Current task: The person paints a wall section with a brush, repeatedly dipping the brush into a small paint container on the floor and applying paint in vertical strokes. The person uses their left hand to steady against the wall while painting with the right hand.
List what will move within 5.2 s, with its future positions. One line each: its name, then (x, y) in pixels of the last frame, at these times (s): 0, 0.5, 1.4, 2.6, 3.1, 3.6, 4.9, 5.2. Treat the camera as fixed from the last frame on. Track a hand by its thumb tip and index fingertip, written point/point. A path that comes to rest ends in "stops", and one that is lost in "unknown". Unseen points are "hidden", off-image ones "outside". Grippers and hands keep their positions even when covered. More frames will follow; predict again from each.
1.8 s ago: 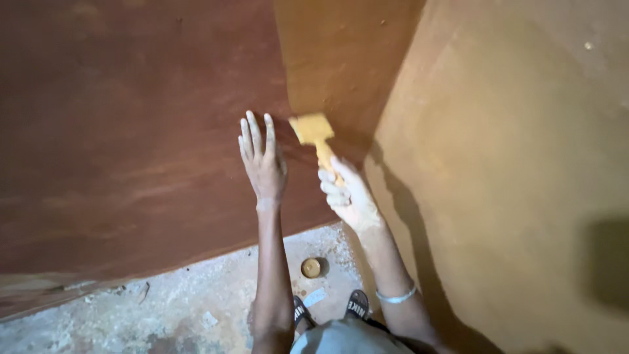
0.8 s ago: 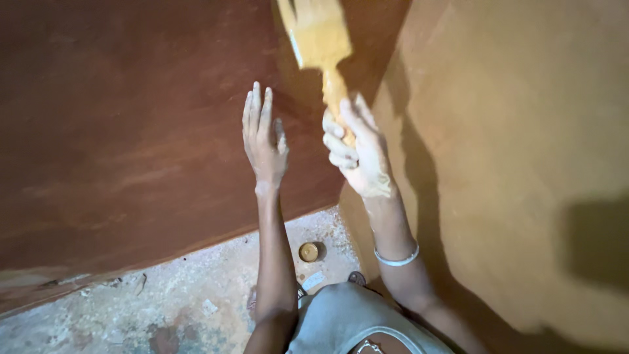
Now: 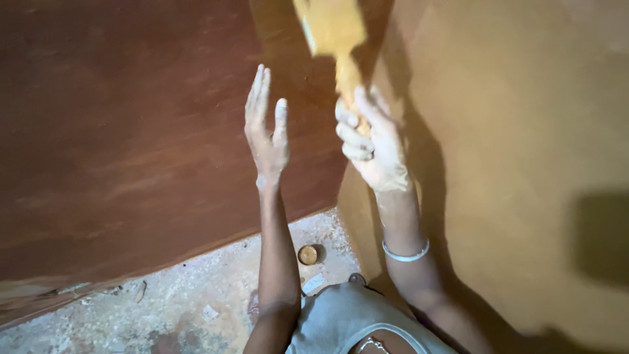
yellow paint-covered brush: (342, 53) (331, 152) (324, 157) (339, 26) (314, 144) (307, 48) (333, 136) (367, 35)
left hand: (283, 100)/(266, 72) (290, 99)/(276, 70) (285, 93)/(273, 66) (271, 88)/(259, 62) (264, 90)/(253, 63) (263, 99)/(251, 70) (284, 88)/(275, 62) (276, 90)/(267, 64)
right hand: (365, 96)/(352, 95) (338, 160)/(338, 162) (331, 165)/(332, 170) (362, 67)/(344, 66) (324, 155)/(322, 155) (324, 75)/(317, 78) (342, 150)/(339, 153) (388, 41)/(380, 49)

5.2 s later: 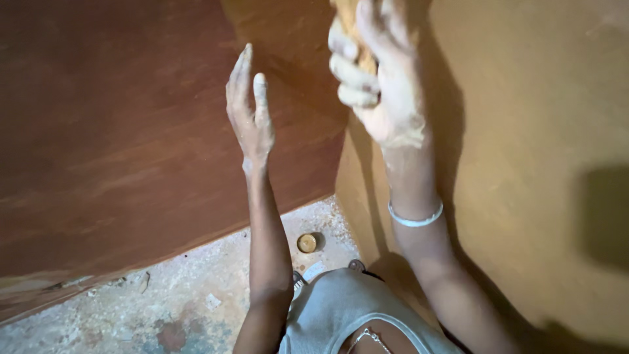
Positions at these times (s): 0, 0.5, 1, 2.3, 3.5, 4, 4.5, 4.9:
yellow paint-covered brush: (348, 12) (326, 140) (327, 22) (304, 36) (325, 90) (352, 4) (339, 141) outside
left hand: (259, 76)/(248, 48) (264, 71)/(252, 41) (262, 70)/(251, 40) (244, 82)/(233, 56) (270, 68)/(258, 38) (273, 66)/(262, 36) (287, 66)/(276, 38) (283, 56)/(272, 24)
right hand: (370, 18)/(363, 27) (333, 147)/(331, 148) (346, 58)/(334, 62) (334, 81)/(324, 77) (342, 121)/(338, 120) (378, 60)/(368, 59) (343, 148)/(343, 152) (387, 35)/(371, 34)

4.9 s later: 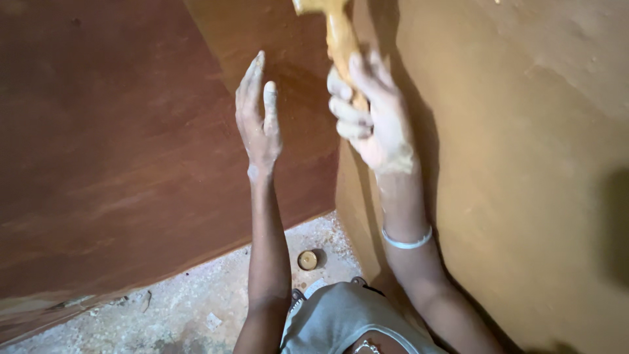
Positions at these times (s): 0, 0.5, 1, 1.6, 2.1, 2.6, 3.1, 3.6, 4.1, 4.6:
yellow paint-covered brush: (337, 20) (327, 157) (346, 26) (304, 74) (310, 159) (271, 39) (301, 122) (311, 106) (300, 33) (306, 170)
left hand: (270, 85)/(260, 56) (284, 81)/(276, 53) (287, 83)/(277, 55) (251, 110)/(243, 85) (244, 117)/(236, 93) (232, 101)/(222, 73) (246, 96)/(235, 67) (249, 91)/(235, 63) (252, 96)/(239, 67) (249, 100)/(237, 72)
right hand: (362, 66)/(348, 65) (332, 166)/(335, 172) (363, 63)/(353, 65) (327, 112)/(323, 108) (316, 171)/(313, 171) (292, 51)/(279, 54) (317, 144)/(313, 143) (328, 132)/(324, 135) (332, 78)/(322, 79) (313, 176)/(313, 180)

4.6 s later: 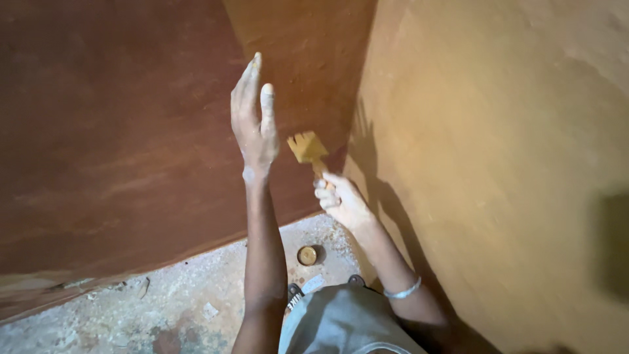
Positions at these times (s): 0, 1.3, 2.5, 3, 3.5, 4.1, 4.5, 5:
yellow paint-covered brush: (316, 161) (355, 24) (327, 132) (308, 111) (306, 46) (306, 116) (301, 58) (314, 186)
left hand: (268, 86)/(256, 58) (301, 63)/(291, 34) (265, 103)/(250, 80) (261, 104)/(245, 79) (257, 99)/(245, 72) (260, 102)/(248, 74) (258, 92)/(247, 63) (274, 146)/(262, 125)
right hand: (322, 167)/(322, 172) (368, 55)/(362, 59) (337, 150)/(332, 147) (324, 140)/(321, 137) (330, 74)/(315, 71) (316, 136)/(312, 134) (314, 58)/(310, 65) (325, 204)/(330, 204)

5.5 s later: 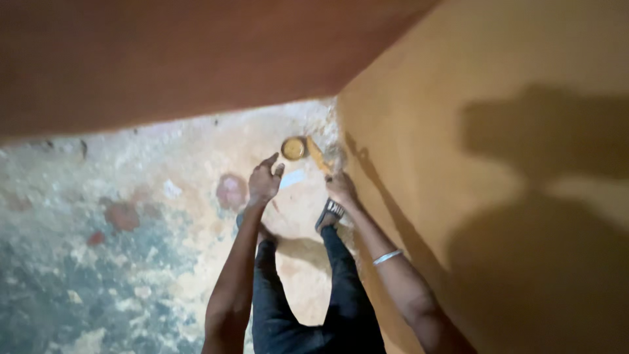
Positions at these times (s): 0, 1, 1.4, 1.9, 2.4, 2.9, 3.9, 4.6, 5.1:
yellow paint-covered brush: (318, 157) (304, 162) (307, 175) (309, 192) (315, 200) (313, 190) (312, 189) (315, 189) (321, 199)
left hand: (282, 168)/(275, 156) (289, 195)/(287, 179) (290, 200)/(289, 184) (292, 205)/(294, 187) stops
right hand: (326, 177)/(337, 157) (310, 171)/(305, 155) (310, 188)/(305, 174) (317, 206)/(311, 194) (325, 215)/(318, 205) (324, 198)/(322, 195) (321, 202)/(324, 194) (326, 206)/(332, 198) (331, 219)/(340, 215)

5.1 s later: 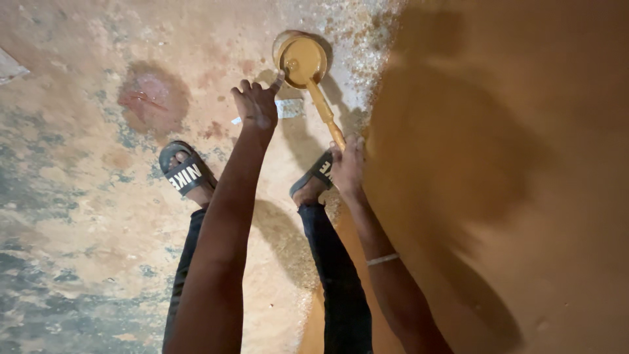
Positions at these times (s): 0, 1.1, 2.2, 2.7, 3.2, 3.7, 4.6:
yellow paint-covered brush: (322, 106) (466, 186) hidden hidden hidden hidden hidden
left hand: (266, 101)/(280, 71) (550, 198)/outside unknown
right hand: (332, 144)/(346, 140) (463, 247)/(439, 248) unknown

